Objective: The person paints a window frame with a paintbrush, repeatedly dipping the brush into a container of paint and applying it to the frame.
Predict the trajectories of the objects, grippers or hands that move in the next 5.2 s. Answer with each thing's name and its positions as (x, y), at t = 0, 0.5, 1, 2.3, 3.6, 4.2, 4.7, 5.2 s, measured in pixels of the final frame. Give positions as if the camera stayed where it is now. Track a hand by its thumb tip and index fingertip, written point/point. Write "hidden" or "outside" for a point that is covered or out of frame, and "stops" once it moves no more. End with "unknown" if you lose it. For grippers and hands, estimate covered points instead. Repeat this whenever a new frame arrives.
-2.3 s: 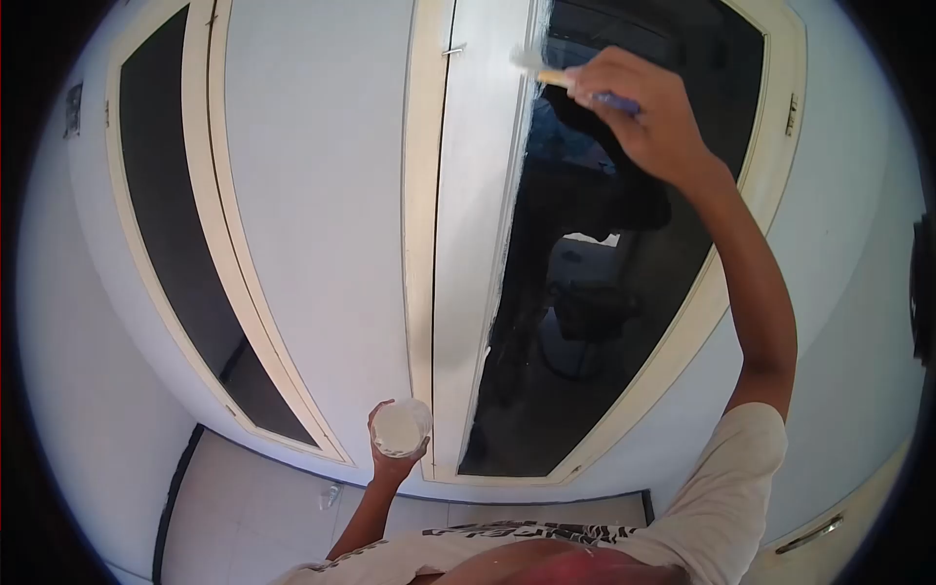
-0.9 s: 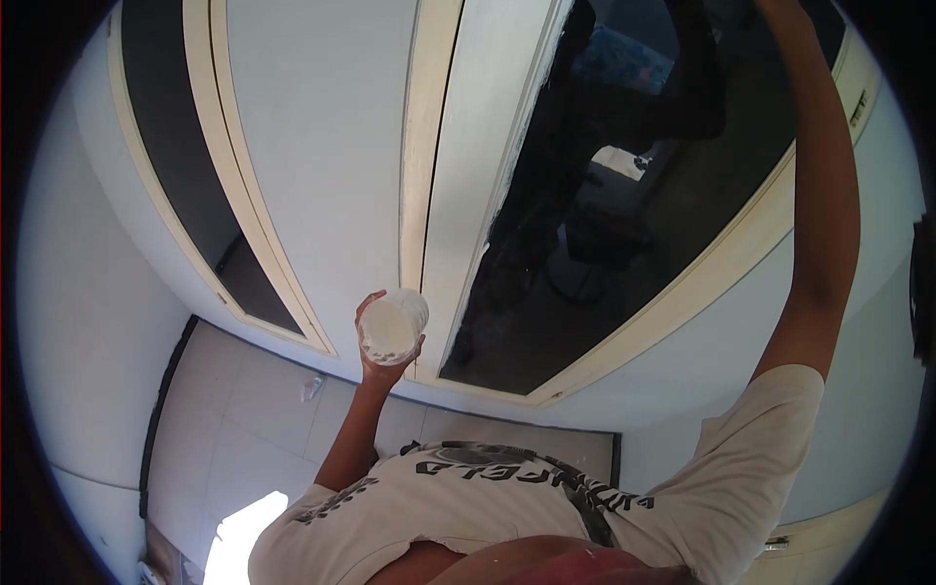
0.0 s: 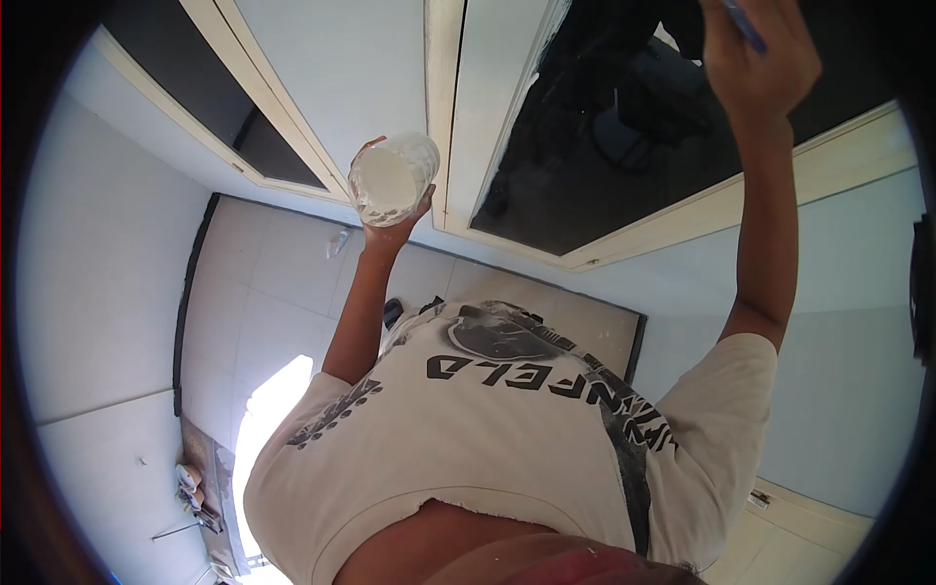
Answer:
paintbrush with purple handle: (736, 15) (524, 150) (580, 48) (674, 82) (833, 85) (860, 81) (540, 270) (463, 243)
clear plastic cup of white paint: (392, 180) (387, 179) (391, 177) (377, 183) (446, 223) (448, 227) (474, 236) (471, 246)
left hand: (434, 192)/(384, 145) (430, 188)/(377, 146) (433, 191)/(382, 144) (403, 208)/(379, 151) (469, 256)/(447, 197) (469, 264)/(445, 193) (478, 268)/(455, 194) (479, 276)/(457, 196)
right hand: outside (535, 175)/(526, 165) (585, 69)/(573, 56) (664, 76)/(670, 73) (835, 92)/(836, 80) unknown

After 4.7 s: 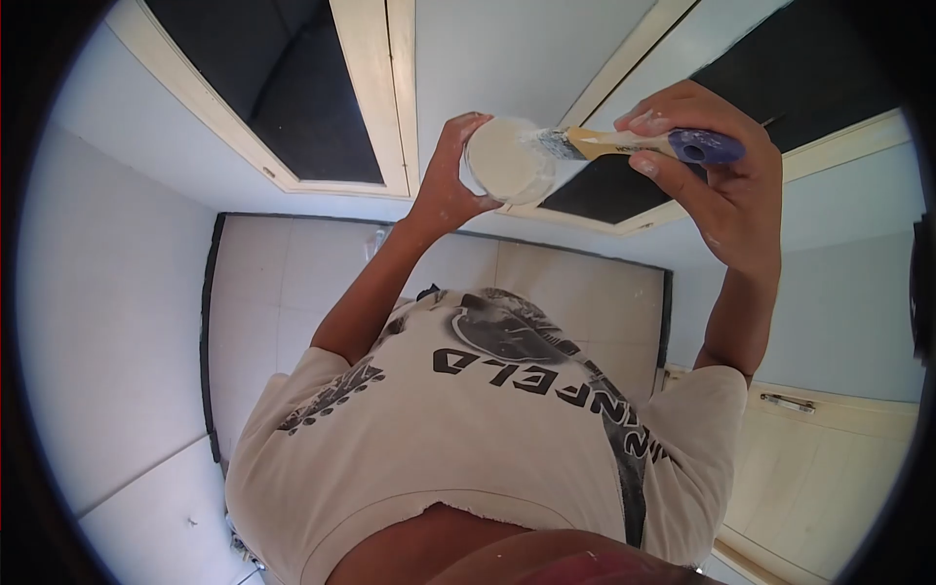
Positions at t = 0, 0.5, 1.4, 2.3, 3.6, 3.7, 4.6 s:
paintbrush with purple handle: (636, 143) (526, 147) (506, 143) (537, 128) (529, 140) (537, 135) (599, 163)
clear plastic cup of white paint: (509, 161) (513, 166) (505, 156) (517, 147) (519, 152) (521, 150) (529, 132)
left hand: (514, 194)/(488, 121) (520, 198)/(498, 117) (517, 193)/(493, 107) (513, 187)/(496, 104) (518, 179)/(503, 100) (515, 182)/(503, 99) (536, 176)/(516, 101)
right hand: (646, 150)/(651, 122) (539, 158)/(532, 145) (518, 152)/(506, 142) (539, 138)/(539, 118) (529, 150)/(528, 130) (539, 150)/(538, 128) (594, 181)/(604, 158)

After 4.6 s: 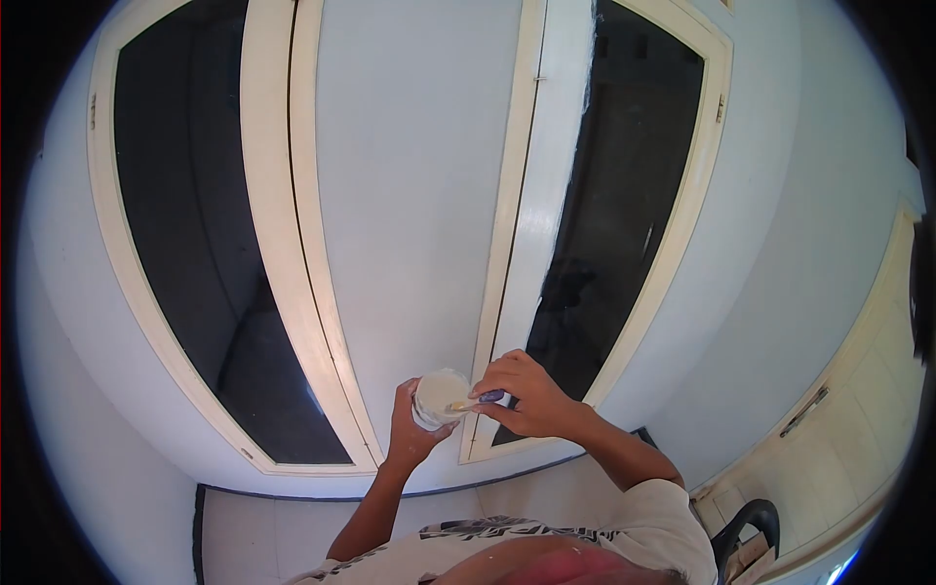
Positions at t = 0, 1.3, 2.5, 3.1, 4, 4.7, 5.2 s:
paintbrush with purple handle: (474, 401) (483, 366) hidden hidden outside outside outside
clear plastic cup of white paint: (440, 399) (436, 402) (428, 396) (428, 385) (442, 369) (440, 375) (438, 376)
left hand: (456, 426)/(425, 382) (453, 429)/(421, 388) (451, 422)/(413, 385) (456, 408)/(415, 377) (467, 387)/(427, 363) (467, 394)/(426, 368) (465, 395)/(425, 369)
right hand: (477, 412)/(474, 396) (489, 354)/(494, 352) outside outside outside outside outside

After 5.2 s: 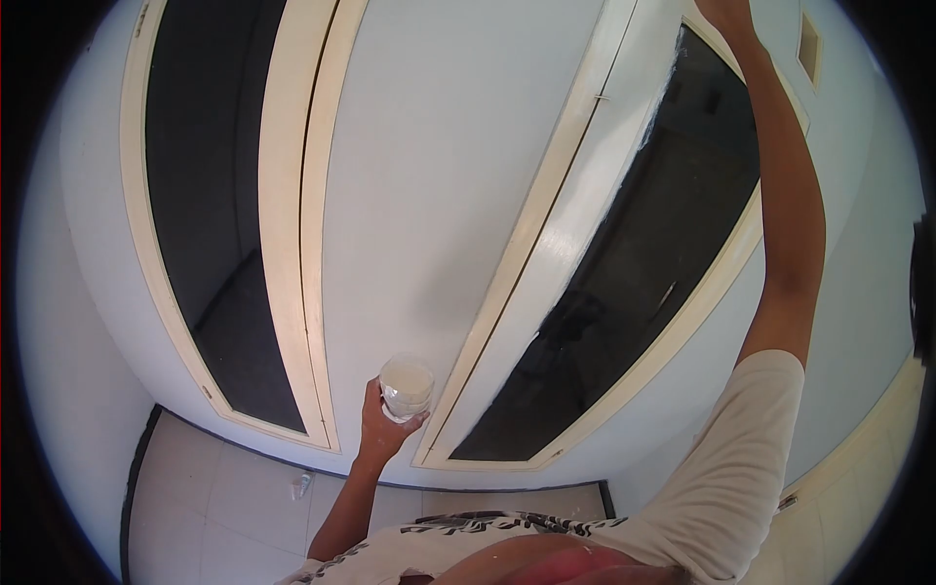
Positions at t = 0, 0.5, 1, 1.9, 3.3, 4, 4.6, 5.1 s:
paintbrush with purple handle: (649, 14) (638, 8) (596, 125) (626, 29) hidden hidden outside (643, 52)
right hand: outside outside (597, 126)/(594, 117) (650, 4)/(649, 2) outside outside outside (648, 45)/(644, 44)

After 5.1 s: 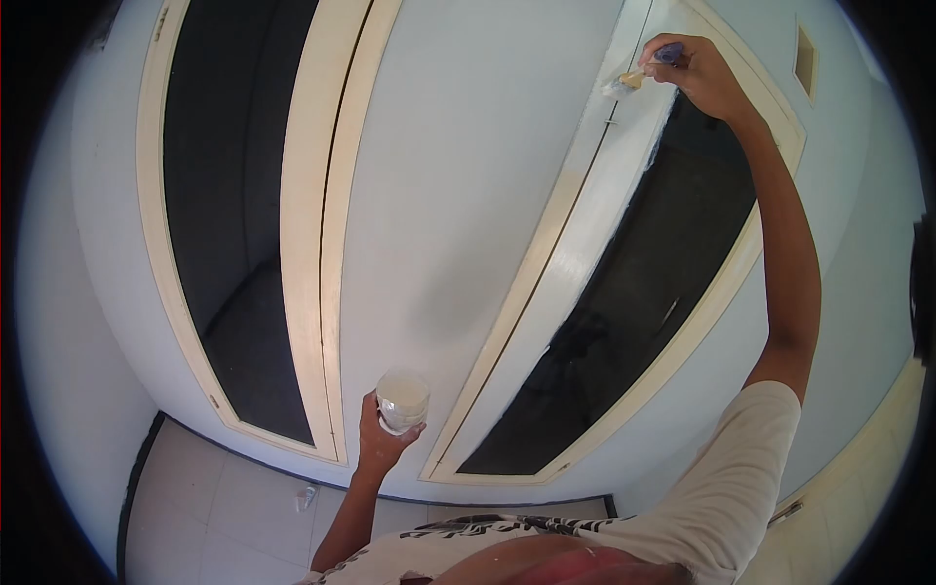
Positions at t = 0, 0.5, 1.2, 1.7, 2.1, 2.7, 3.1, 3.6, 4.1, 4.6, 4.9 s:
paintbrush with purple handle: (643, 72) (623, 126) (585, 213) (442, 406) (412, 421) (457, 394) (478, 390) (541, 312) (535, 220) (548, 164) (510, 227)
clear plastic cup of white paint: (402, 401) (405, 402) (408, 411) (408, 428) (409, 426) (414, 414) (416, 410) (450, 379) (429, 380) (412, 395) (411, 396)
left hand: (423, 428)/(388, 390) (425, 429)/(392, 392) (422, 434)/(394, 389) (413, 449)/(393, 392) (418, 444)/(395, 393) (413, 440)/(397, 389) (420, 437)/(403, 388) (458, 409)/(441, 364) (443, 408)/(421, 367) (427, 422)/(403, 382) (427, 423)/(403, 384)
right hand: (648, 65)/(645, 64) outside (593, 215)/(592, 201) (443, 412)/(439, 399) (420, 426)/(412, 418) (458, 395)/(458, 384) (494, 380)/(494, 375) (565, 312)/(562, 309) (539, 229)/(537, 221) (532, 163)/(531, 155) (516, 231)/(510, 223)

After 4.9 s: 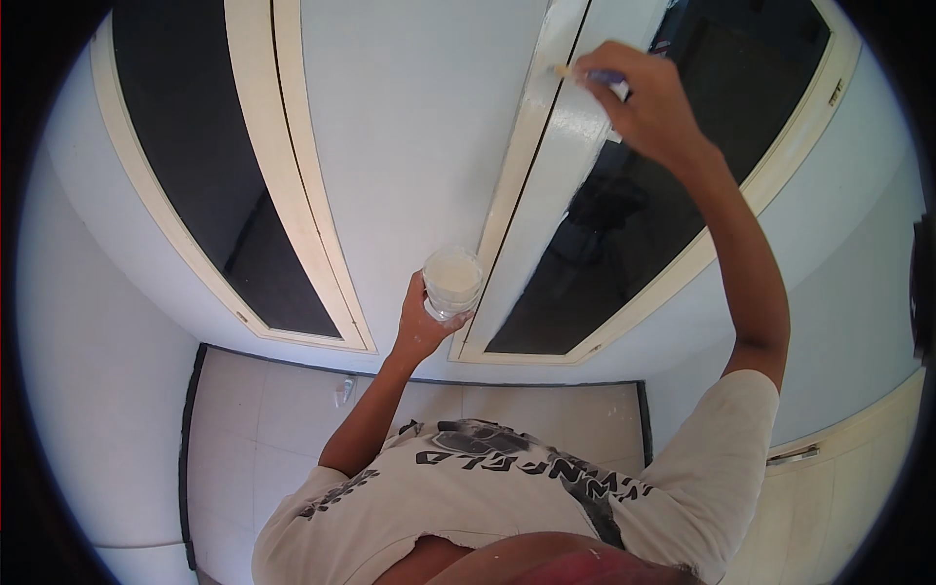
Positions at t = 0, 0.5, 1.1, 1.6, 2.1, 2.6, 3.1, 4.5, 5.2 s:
paintbrush with purple handle: (582, 75) (582, 118) (598, 97) (630, 44) outside outside (590, 75) (607, 96) (571, 159)
right hand: (588, 80)/(582, 69) (594, 110)/(587, 100) (615, 86)/(609, 77) (634, 50)/(634, 40) outside outside (604, 68)/(598, 55) (624, 93)/(614, 83) (587, 151)/(579, 142)

